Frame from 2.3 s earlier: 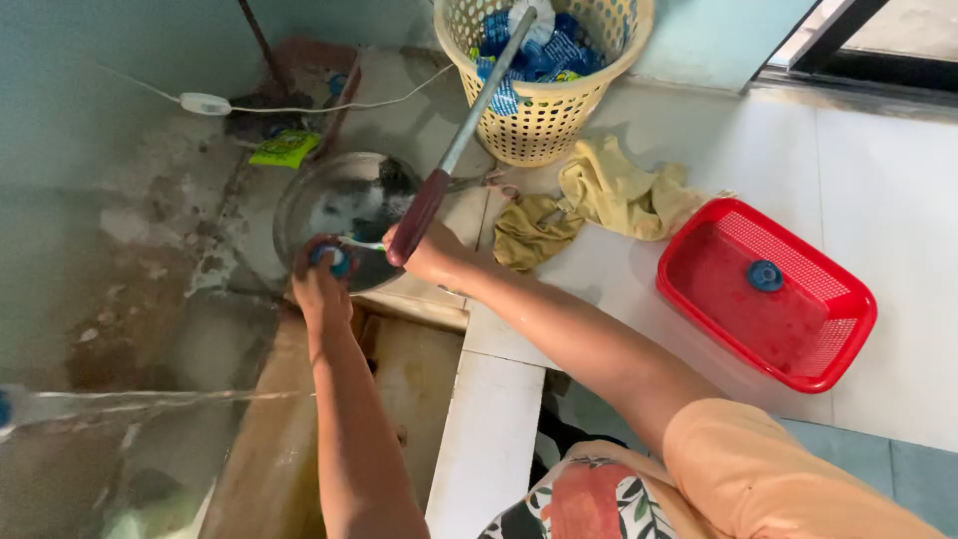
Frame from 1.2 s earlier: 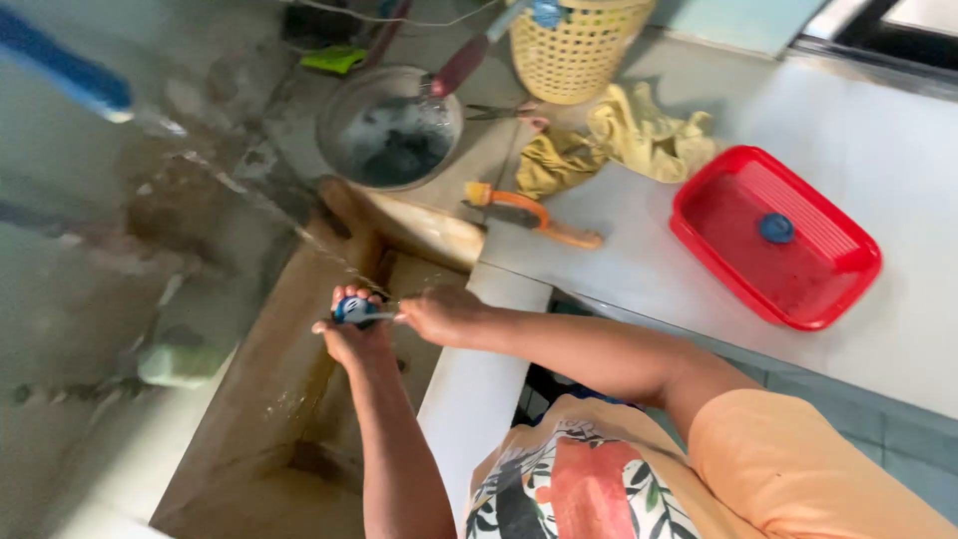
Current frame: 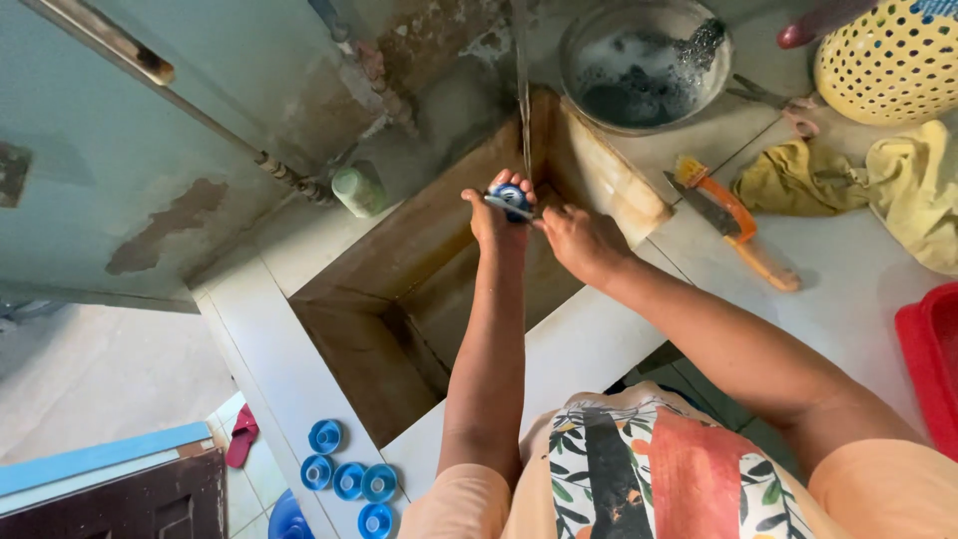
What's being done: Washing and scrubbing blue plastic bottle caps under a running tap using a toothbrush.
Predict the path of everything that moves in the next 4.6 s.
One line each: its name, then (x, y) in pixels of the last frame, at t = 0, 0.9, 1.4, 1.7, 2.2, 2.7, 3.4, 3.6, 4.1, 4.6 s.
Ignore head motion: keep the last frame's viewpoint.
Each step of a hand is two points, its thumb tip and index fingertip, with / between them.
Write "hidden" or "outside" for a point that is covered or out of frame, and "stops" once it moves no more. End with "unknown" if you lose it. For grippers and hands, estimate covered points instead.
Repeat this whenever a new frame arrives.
blue plastic bottle cap: (509, 202) (506, 201) (533, 220) (535, 221) (508, 205) (522, 198) (496, 189) (488, 195) (481, 196) (474, 219)
white and green toothbrush: (530, 217) (548, 226) (560, 215) (564, 216) (575, 236) (549, 212) (524, 214) (497, 192) (505, 216) (499, 213)
left hand: (462, 186)/(511, 170) (479, 162)/(504, 191) (501, 175)/(526, 205) (492, 179)/(527, 191) (464, 170)/(503, 191) (484, 157)/(504, 188) (445, 193)/(490, 168) (440, 201)/(491, 175) (430, 189)/(495, 169) (419, 217)/(485, 191)
right hand: (541, 218)/(555, 220) (560, 234)/(573, 238) (565, 224)/(580, 234) (568, 224)/(583, 233) (583, 248)/(598, 257) (557, 221)/(575, 233) (530, 217)/(551, 222) (509, 202)/(523, 204) (513, 221)/(537, 227) (509, 219)/(531, 224)

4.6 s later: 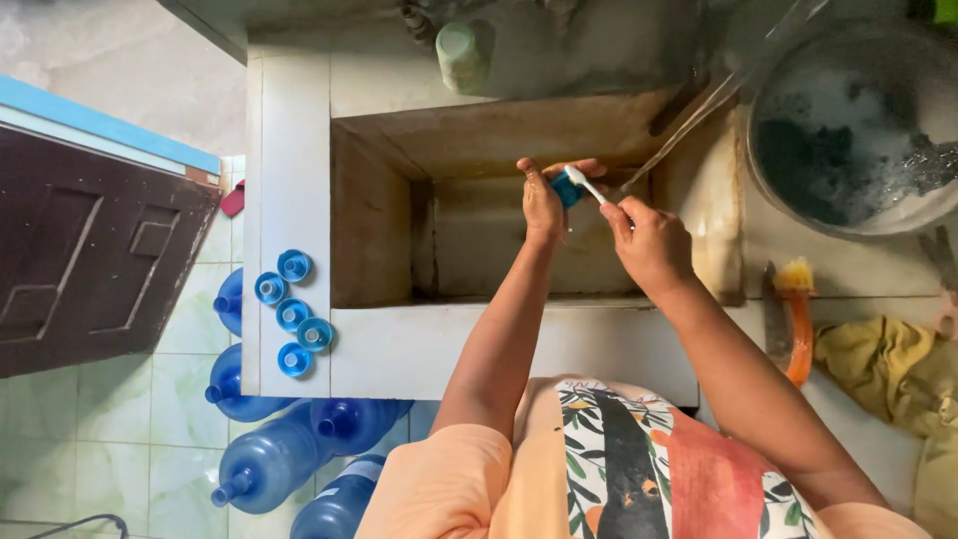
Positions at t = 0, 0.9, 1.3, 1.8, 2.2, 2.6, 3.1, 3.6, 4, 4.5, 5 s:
blue plastic bottle cap: (566, 189) (564, 190) (543, 165) (566, 163) (571, 189) (563, 178) (551, 176) (567, 189) (550, 178) (597, 178) (719, 164)
white and green toothbrush: (599, 196) (580, 200) (589, 203) (589, 201) (610, 185) (579, 222) (585, 194) (576, 190) (579, 214) (630, 227) (780, 155)
left hand: (516, 160)/(589, 166) (511, 150)/(552, 172) (493, 137)/(550, 125) (527, 136)/(574, 137) (550, 146)/(584, 168) (530, 149)/(571, 160) (511, 152)/(548, 156) (520, 161)/(573, 171) (503, 159)/(550, 168) (555, 153)/(596, 166) (704, 116)/(729, 147)
right hand: (607, 207)/(623, 223) (589, 211)/(606, 218) (598, 214)/(613, 227) (599, 202)/(612, 215) (613, 192)/(632, 197) (588, 224)/(601, 235) (595, 206)/(605, 221) (584, 201)/(599, 215) (585, 224)/(602, 233) (643, 237)/(660, 251) (801, 166)/(792, 165)

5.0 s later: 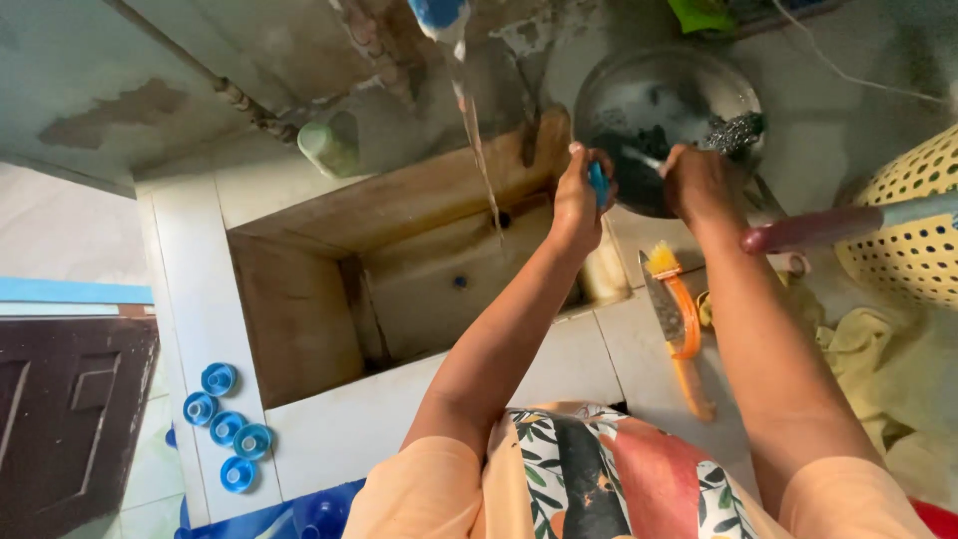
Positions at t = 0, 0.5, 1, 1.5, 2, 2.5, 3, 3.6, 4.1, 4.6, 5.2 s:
blue plastic bottle cap: (599, 183) (532, 250) (459, 278) (448, 273) (449, 262) (443, 230) (458, 234) (433, 234) (439, 222) (465, 252) (439, 212)
white and green toothbrush: (654, 163) (607, 228) (513, 311) (493, 288) (468, 252) (482, 247) (472, 227) (470, 267) (478, 234) (465, 234) (459, 250)
left hand: (575, 144)/(603, 167) (497, 213)/(522, 235) (399, 257)/(454, 269) (392, 258)/(447, 241) (396, 243)/(449, 225) (388, 216)/(430, 211) (416, 203)/(452, 207) (383, 221)/(443, 211) (401, 208)/(443, 200) (441, 209)/(488, 232) (397, 202)/(436, 184)
right hand: (673, 170)/(666, 170) (626, 239)/(629, 246) (520, 313)/(527, 309) (500, 292)/(507, 290) (481, 262)/(488, 266) (492, 252)/(501, 250) (482, 232)/(497, 227) (479, 270)/(495, 270) (486, 237)/(501, 238) (474, 227)/(478, 220) (471, 253)/(483, 272)

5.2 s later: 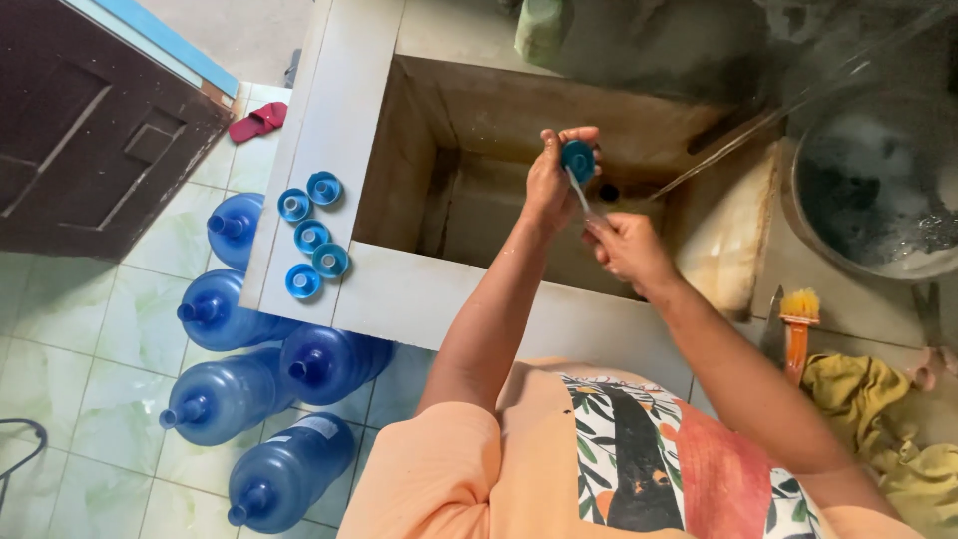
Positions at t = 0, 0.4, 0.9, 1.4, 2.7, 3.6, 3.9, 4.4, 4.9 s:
blue plastic bottle cap: (578, 160) (585, 172) (591, 167) (588, 173) (660, 181) (636, 219) (634, 213) (618, 201) (621, 206)
white and green toothbrush: (585, 205) (620, 191) (608, 221) (620, 211) (658, 231) (669, 222) (654, 253) (648, 233) (641, 231)
left hand: (545, 131)/(589, 131) (551, 132)/(607, 151) (552, 131)/(606, 145) (555, 135)/(604, 157) (646, 133)/(680, 177) (639, 179)/(652, 212) (613, 176)/(651, 197) (594, 170)/(635, 180) (591, 181)/(633, 186)
right hand: (597, 213)/(597, 236) (626, 200)/(644, 205) (618, 211)/(603, 239) (624, 218)/(628, 229) (663, 236)/(671, 254) (670, 225)/(686, 236) (653, 253)/(670, 264) (648, 241)/(660, 257) (643, 235)/(655, 251)

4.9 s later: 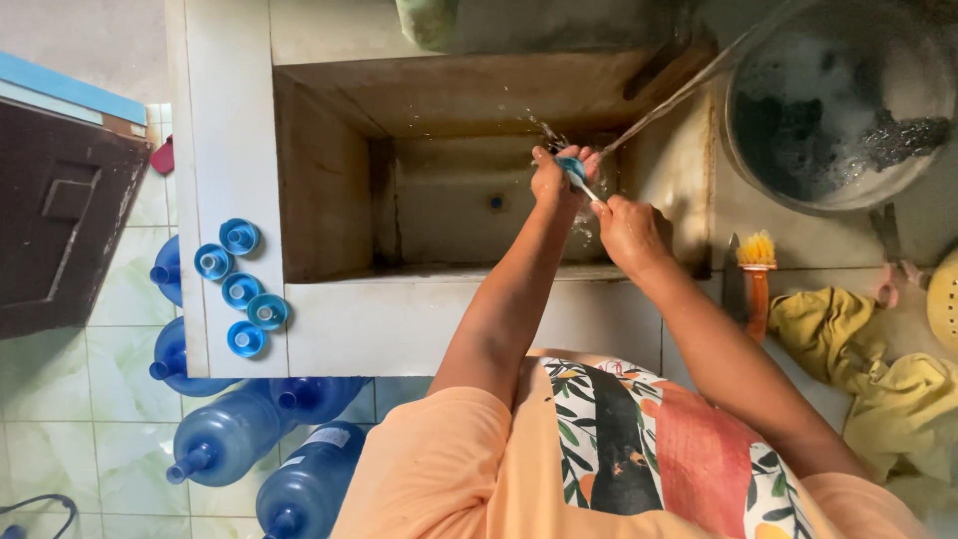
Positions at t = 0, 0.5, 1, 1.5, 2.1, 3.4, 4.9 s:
blue plastic bottle cap: (570, 169) (591, 170) (582, 154) (609, 159) (595, 145) (587, 133) (545, 171)
white and green toothbrush: (591, 196) (611, 171) (600, 201) (804, 155) (813, 181) stops
left hand: (534, 150)/(578, 147) (556, 135)/(597, 142) (543, 128)/(587, 132) (595, 123)/(626, 130) (584, 138)/(585, 136) (563, 131)/(590, 137) (541, 179)/(540, 152)
right hand: (593, 202)/(609, 214) (611, 174)/(625, 184) (610, 206)/(621, 219) (827, 167)/(823, 161) (616, 105)/(580, 114) (575, 129)/(583, 120) (571, 144)/(567, 137)

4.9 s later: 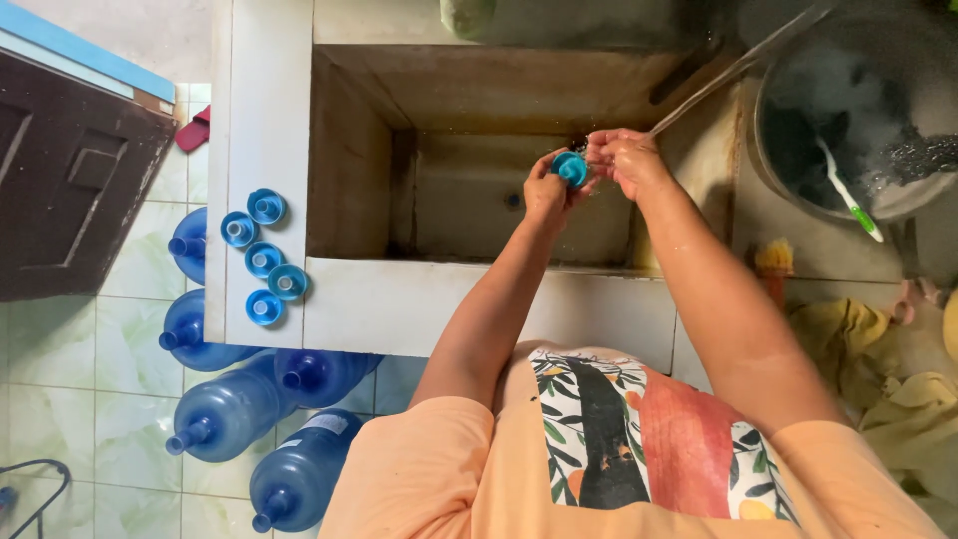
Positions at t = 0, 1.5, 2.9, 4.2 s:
blue plastic bottle cap: (569, 169) (607, 152) (611, 178) (597, 174)
left hand: (564, 177)/(565, 150) (599, 145)/(622, 149) (586, 161)/(607, 165) (586, 173)/(594, 157)
right hand: (597, 144)/(594, 136) (606, 111)/(613, 130) (615, 188)/(621, 178) (610, 182)/(613, 169)

